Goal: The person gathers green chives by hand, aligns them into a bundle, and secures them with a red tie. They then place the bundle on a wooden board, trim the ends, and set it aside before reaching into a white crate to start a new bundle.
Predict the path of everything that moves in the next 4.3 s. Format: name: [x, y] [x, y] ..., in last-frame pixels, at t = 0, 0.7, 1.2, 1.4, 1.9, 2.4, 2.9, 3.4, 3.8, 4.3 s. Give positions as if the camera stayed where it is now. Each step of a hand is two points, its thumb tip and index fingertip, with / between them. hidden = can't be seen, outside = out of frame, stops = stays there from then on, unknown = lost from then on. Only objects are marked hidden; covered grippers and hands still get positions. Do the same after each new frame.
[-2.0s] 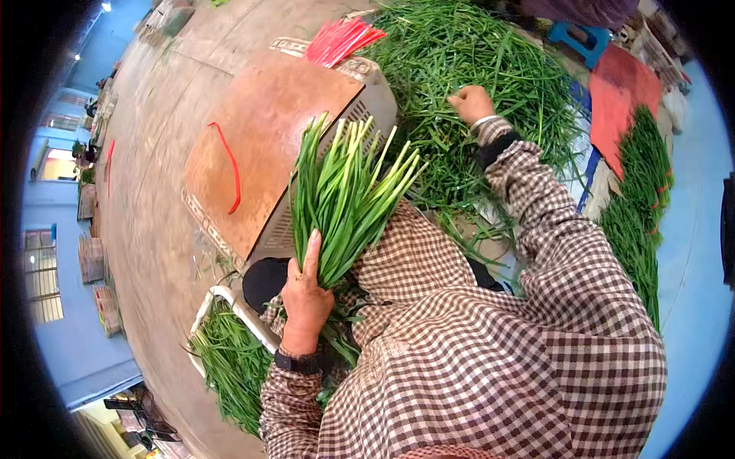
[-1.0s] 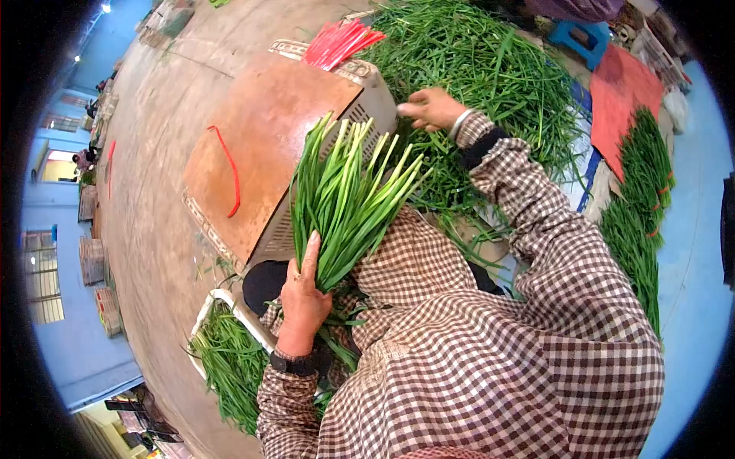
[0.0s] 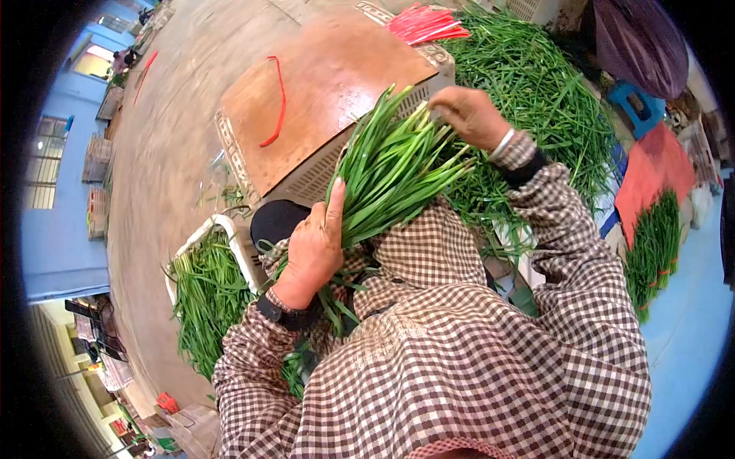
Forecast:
bunch of green chives: [379, 184] [371, 204] [372, 202] [372, 203] [377, 201] [380, 199] [379, 198] [374, 192] [353, 233] [356, 219]
left hand: [328, 230]/[335, 178] [315, 219]/[339, 183] [308, 216]/[333, 184] [307, 218]/[332, 186] [312, 216]/[330, 181] [312, 217]/[332, 181] [315, 218]/[331, 180] [339, 235]/[344, 186] [330, 267]/[361, 264] [347, 270]/[379, 256]
right hand: [437, 106]/[434, 101] [429, 153]/[430, 152] [465, 183]/[461, 179] [496, 131]/[487, 134] [506, 120]/[513, 123] [441, 122]/[438, 119] [515, 126]/[519, 125] [487, 94]/[462, 84] [506, 106]/[492, 107] [412, 122]/[408, 125]

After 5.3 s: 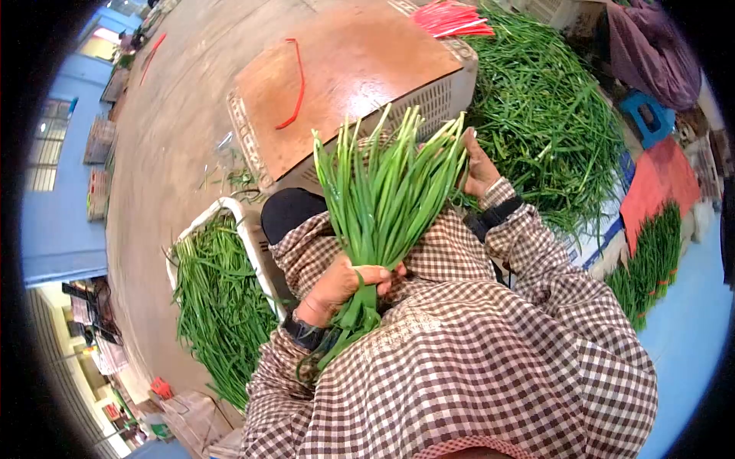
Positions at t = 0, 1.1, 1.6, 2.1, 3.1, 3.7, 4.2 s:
bunch of green chives: [379, 218] [405, 214] [403, 215] [405, 214] [400, 219] [394, 225] [403, 220]
left hand: [388, 265]/[398, 256] [391, 280]/[401, 266] [387, 280]/[397, 265] [386, 278]/[396, 261] [383, 283]/[396, 261] stops
right hand: [471, 121]/[440, 126] [495, 104]/[451, 115] [464, 120]/[457, 110] [512, 90]/[502, 87] [526, 96]/[526, 100] [399, 124]/[391, 118] [513, 67]/[513, 67]

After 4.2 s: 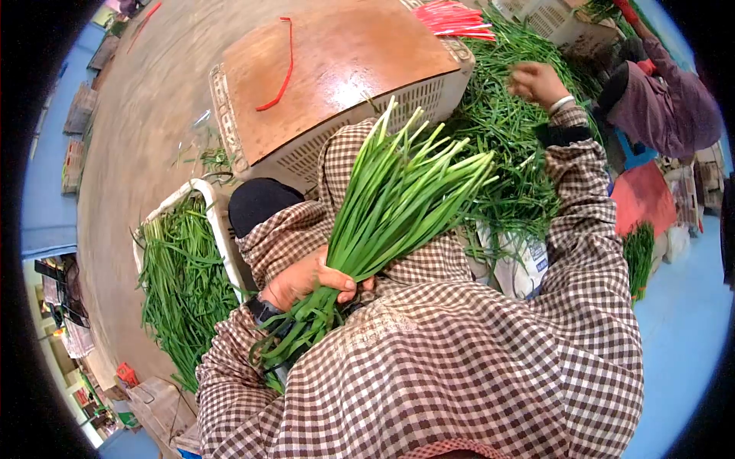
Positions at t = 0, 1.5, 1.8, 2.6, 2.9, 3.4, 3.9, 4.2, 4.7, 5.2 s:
bunch of green chives: [385, 218] [381, 218] [379, 227] [383, 225] [382, 221] [378, 229] [357, 231] [354, 229] [418, 172] [444, 143]
left hand: [356, 282]/[373, 256] [355, 275]/[376, 253] [352, 272]/[379, 257] [354, 275]/[378, 253] [355, 276]/[379, 251] [345, 274]/[365, 245] [331, 269]/[354, 248] [304, 254]/[328, 234] [213, 189]/[219, 177] [247, 186]/[253, 169]
right hand: [513, 74]/[513, 75] [528, 91]/[531, 90] [441, 169]/[437, 163] [506, 92]/[501, 90] [530, 105]/[539, 81] [439, 206]/[411, 147] [432, 199]/[406, 159] [454, 177]/[453, 159] [509, 192]/[505, 173] [527, 205]/[519, 179]

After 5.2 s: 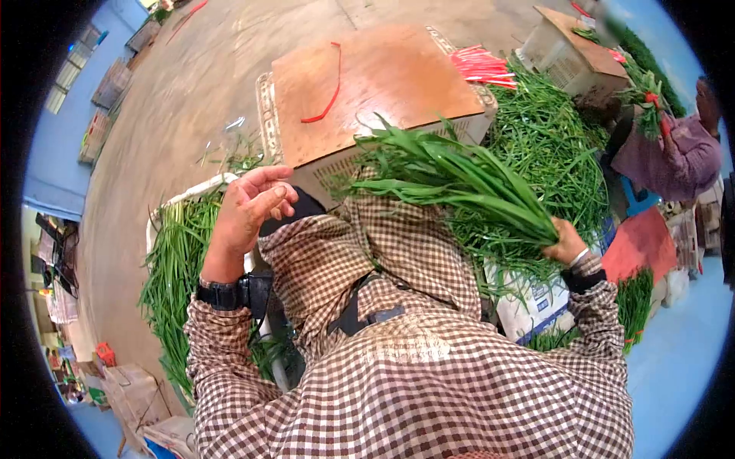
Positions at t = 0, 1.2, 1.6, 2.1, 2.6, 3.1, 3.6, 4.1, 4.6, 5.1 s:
bunch of green chives: [471, 181] [487, 151] [431, 145] [490, 25] [443, 113] [434, 127] [439, 142] [428, 173] [427, 178] [411, 171]
left hand: [283, 181]/[290, 169] [504, 113]/[505, 106] [421, 110]/[419, 101] [372, 72]/[413, 54] [420, 88]/[421, 77] [417, 113]/[420, 86] [389, 99]/[392, 81] [360, 118]/[361, 102] [335, 132]/[334, 118] [345, 118]/[343, 105]
right hand: [543, 247]/[538, 222] [509, 81]/[483, 10] [447, 178]/[436, 102] [445, 55]/[436, 45] [465, 146]/[450, 80] [433, 162]/[442, 99] [471, 166]/[472, 105] [523, 121]/[518, 104] [515, 111]/[504, 105] [399, 145]/[403, 139]

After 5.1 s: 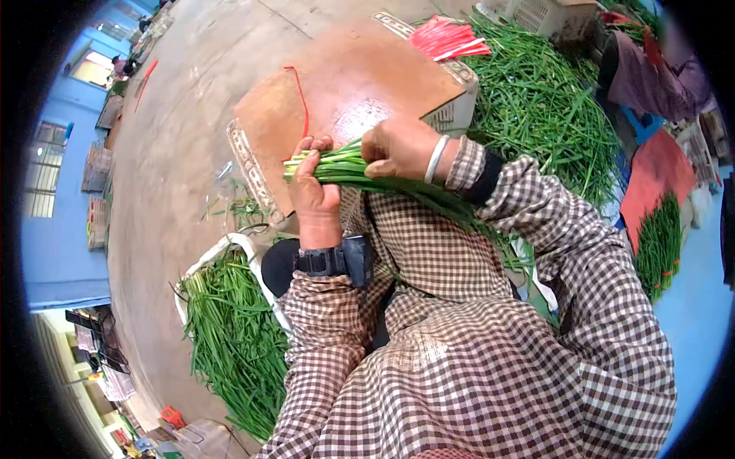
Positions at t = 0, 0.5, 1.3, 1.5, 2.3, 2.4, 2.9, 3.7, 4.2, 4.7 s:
bunch of green chives: [396, 178] [400, 178] [415, 177] [409, 175] [373, 170] [374, 155] [356, 53] [343, 79] [361, 73] [371, 69]
red tie strip: [305, 112] [305, 112] [305, 112] [305, 112] [305, 112] [305, 112] [322, 99] [322, 113] [318, 117] [318, 117]
left hand: [314, 149]/[307, 136] [313, 139]/[315, 130] [341, 140]/[336, 130] [321, 150]/[320, 137] [313, 147]/[310, 136] [305, 134]/[306, 122] [354, 126]/[309, 113] [357, 123]/[330, 121] [241, 112]/[233, 107] [267, 94]/[257, 93]
right hand: [374, 161]/[377, 153] [371, 149]/[374, 142] [281, 109]/[287, 97] [414, 32]/[422, 31] [381, 188]/[367, 135] [387, 170]/[375, 131] [344, 60]/[338, 56] [326, 99]/[302, 84] [328, 103]/[300, 84] [328, 106]/[308, 87]

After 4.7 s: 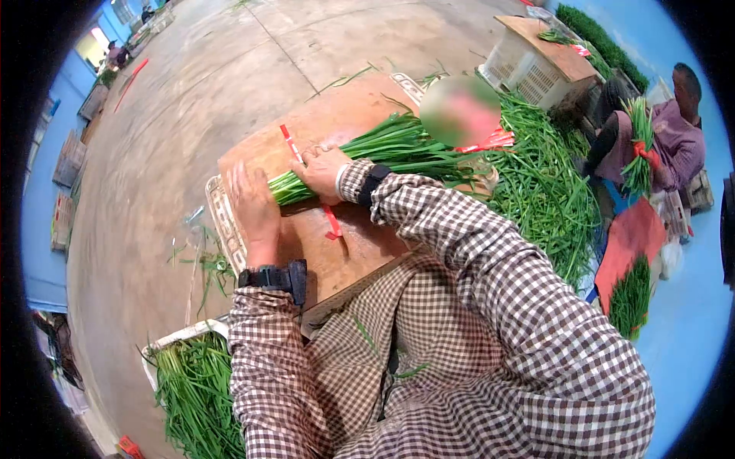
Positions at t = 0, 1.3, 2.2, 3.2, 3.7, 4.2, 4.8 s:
bunch of green chives: [373, 155] [368, 168] [352, 172] [332, 187] [330, 189] [328, 188] [318, 197]
left hand: [261, 166]/[247, 159] [302, 170]/[295, 154] [307, 177]/[302, 163] [310, 189]/[305, 172] [311, 192]/[306, 178] [310, 191]/[302, 179] [309, 197]/[300, 192]
right hand: [321, 187]/[302, 161] [420, 121]/[425, 113] [424, 115]/[422, 114] [303, 159]/[304, 157] [293, 163]/[296, 160] [297, 159]/[301, 159] [267, 174]/[270, 168]

